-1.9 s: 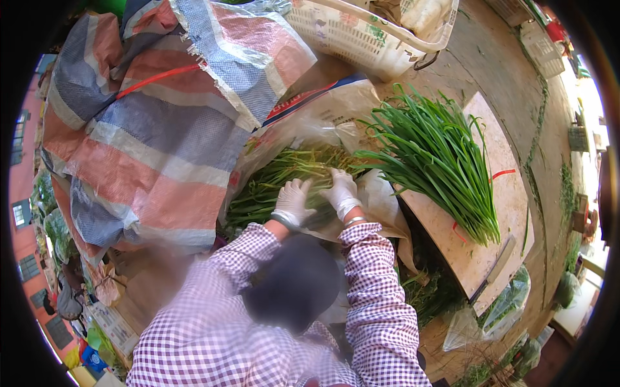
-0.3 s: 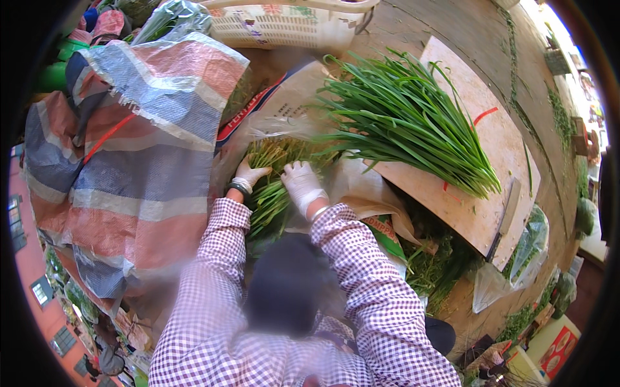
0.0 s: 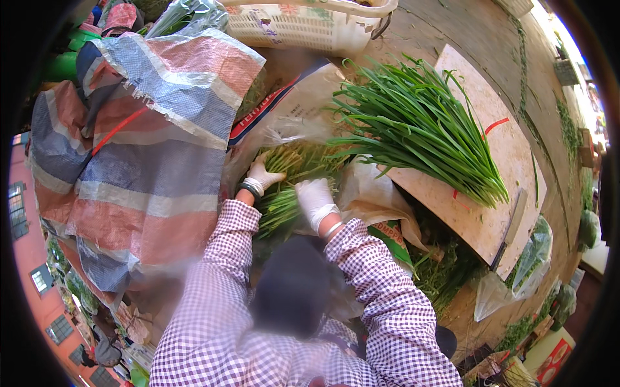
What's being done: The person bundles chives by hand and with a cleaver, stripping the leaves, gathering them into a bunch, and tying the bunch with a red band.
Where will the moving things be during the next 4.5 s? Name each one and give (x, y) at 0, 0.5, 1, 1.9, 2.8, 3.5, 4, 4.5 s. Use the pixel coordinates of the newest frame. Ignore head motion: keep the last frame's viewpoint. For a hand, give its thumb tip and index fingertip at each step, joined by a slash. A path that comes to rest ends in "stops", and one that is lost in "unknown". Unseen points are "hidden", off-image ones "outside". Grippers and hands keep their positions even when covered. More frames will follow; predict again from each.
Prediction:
bunch of green chives: (283, 205) (286, 209) (287, 213) (289, 223) (405, 290) (404, 366) (414, 325) (413, 377)
left hand: (286, 175)/(273, 151) (291, 169)/(276, 147) (302, 178)/(276, 143) (306, 180)/(287, 144) (305, 173)/(298, 159) (412, 372)/(432, 347) (424, 330)/(433, 310) (411, 378)/(438, 347)
right hand: (303, 190)/(303, 188) (298, 192)/(299, 194) (304, 199)/(304, 199) (318, 221)/(319, 218) (456, 328)/(457, 327) (446, 343)/(447, 342) (415, 336)/(434, 315) (465, 360)/(473, 337)

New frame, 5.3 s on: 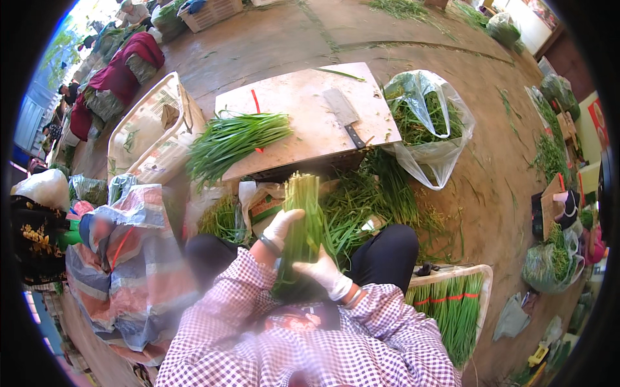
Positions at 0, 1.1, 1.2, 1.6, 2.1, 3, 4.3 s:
bunch of green chives: (301, 237) (298, 153) (301, 149) (306, 134) (304, 133) (294, 138) (296, 138)
steel cleaver with black handle: (343, 112) (340, 107) (339, 106) (392, 107) (371, 114) (364, 116) (360, 108)
left hand: (302, 214)/(312, 207) (333, 150)/(324, 132) (334, 146)/(326, 128) (347, 128)/(348, 113) (348, 133)/(345, 108) (344, 132)/(339, 113) (337, 129)/(333, 120)
right hand: (295, 264)/(305, 234) (348, 126)/(352, 122) (353, 126)/(354, 122) (397, 124)/(400, 116) (389, 136)/(389, 127) (385, 141)/(388, 137) (361, 137)/(373, 128)

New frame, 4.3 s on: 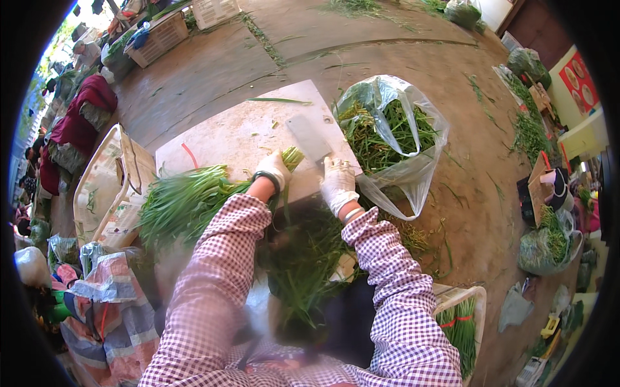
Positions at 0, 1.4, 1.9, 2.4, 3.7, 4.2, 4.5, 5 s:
bunch of green chives: (242, 189) (281, 256) (254, 257) (254, 76) (292, 127) (302, 264) (279, 326) (265, 374)
left hand: (288, 170)/(282, 159) (278, 259)/(283, 258) (226, 223)/(243, 225) (270, 100)/(265, 81) (246, 212)/(240, 198) (236, 232)/(259, 227) (253, 262)/(262, 241) (273, 271)/(274, 268)
right hand: (317, 175)/(329, 161) (301, 232)/(295, 201) (252, 225)/(245, 215) (252, 119)/(246, 102) (304, 88)/(303, 83) (391, 201)/(400, 191) (348, 332)/(363, 302) outside

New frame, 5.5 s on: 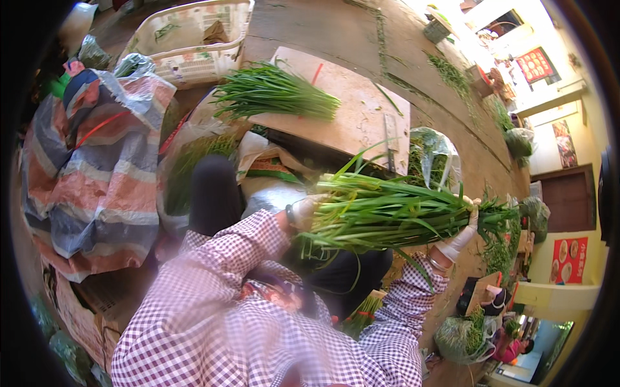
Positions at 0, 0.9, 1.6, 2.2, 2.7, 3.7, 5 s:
bunch of green chives: (397, 211) (409, 213) (424, 220) (427, 218) (408, 215) (410, 217) (470, 231)
left hand: (331, 198)/(341, 199) (334, 182)/(342, 188) (314, 192)/(317, 194) (310, 200)/(309, 200) (341, 200)/(341, 195) (336, 194)/(339, 187) (269, 193)/(272, 185)
right hand: (475, 206)/(475, 202) (490, 206)/(489, 204) (507, 222)/(509, 219) (503, 216)/(502, 215) (484, 204)/(483, 203) (487, 205)/(487, 202) (535, 236)/(537, 237)

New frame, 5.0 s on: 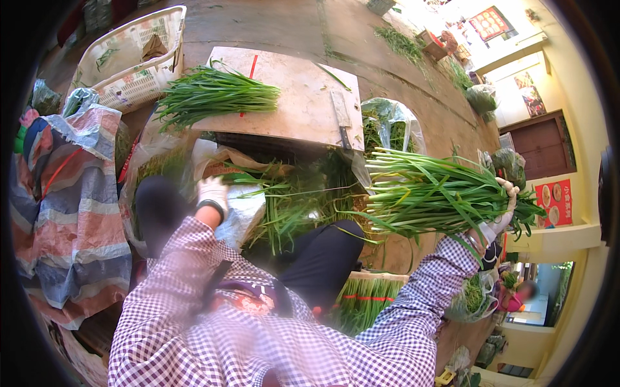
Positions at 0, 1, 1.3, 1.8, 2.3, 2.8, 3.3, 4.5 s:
bunch of green chives: (441, 195) (404, 190) (399, 194) (400, 191) (388, 174) (391, 170) (378, 177) (407, 180)
left hand: (226, 197)/(229, 188) (272, 181)/(275, 190) (295, 193)/(292, 164) (280, 187)/(280, 192) (312, 183)/(315, 177) (284, 188)/(283, 187) (307, 190)/(318, 180) (275, 233)/(274, 232)
right hand: (513, 190)/(515, 191) (486, 168)/(484, 169) (483, 172)/(484, 170) (481, 174)/(481, 174) (456, 150)/(455, 148) (464, 149)/(465, 148) (459, 152)/(460, 150) (479, 159)/(479, 157)

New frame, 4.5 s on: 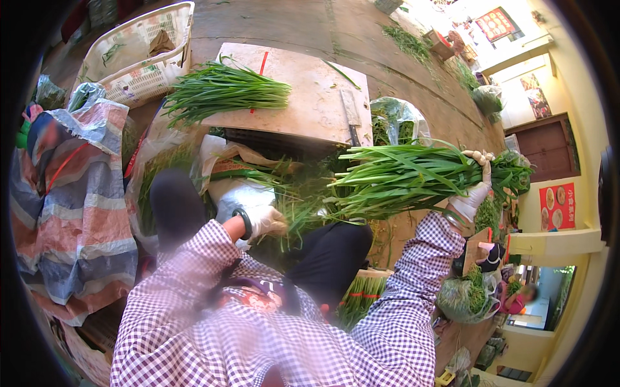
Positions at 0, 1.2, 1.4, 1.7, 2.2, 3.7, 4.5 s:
bunch of green chives: (417, 179) (395, 176) (391, 175) (385, 177) (396, 174) (382, 173) (384, 177)
left hand: (283, 230)/(283, 228) (308, 192)/(306, 184) (304, 197)/(303, 185) (310, 193)/(310, 188) (300, 198)/(299, 190) (311, 199)/(309, 202) (314, 190)/(314, 185)
right hand: (488, 160)/(487, 158) (466, 149)/(466, 145) (462, 147)/(462, 144) (454, 146)/(454, 141) (470, 148)/(470, 145) (451, 141)/(450, 135) (460, 145)/(459, 141)

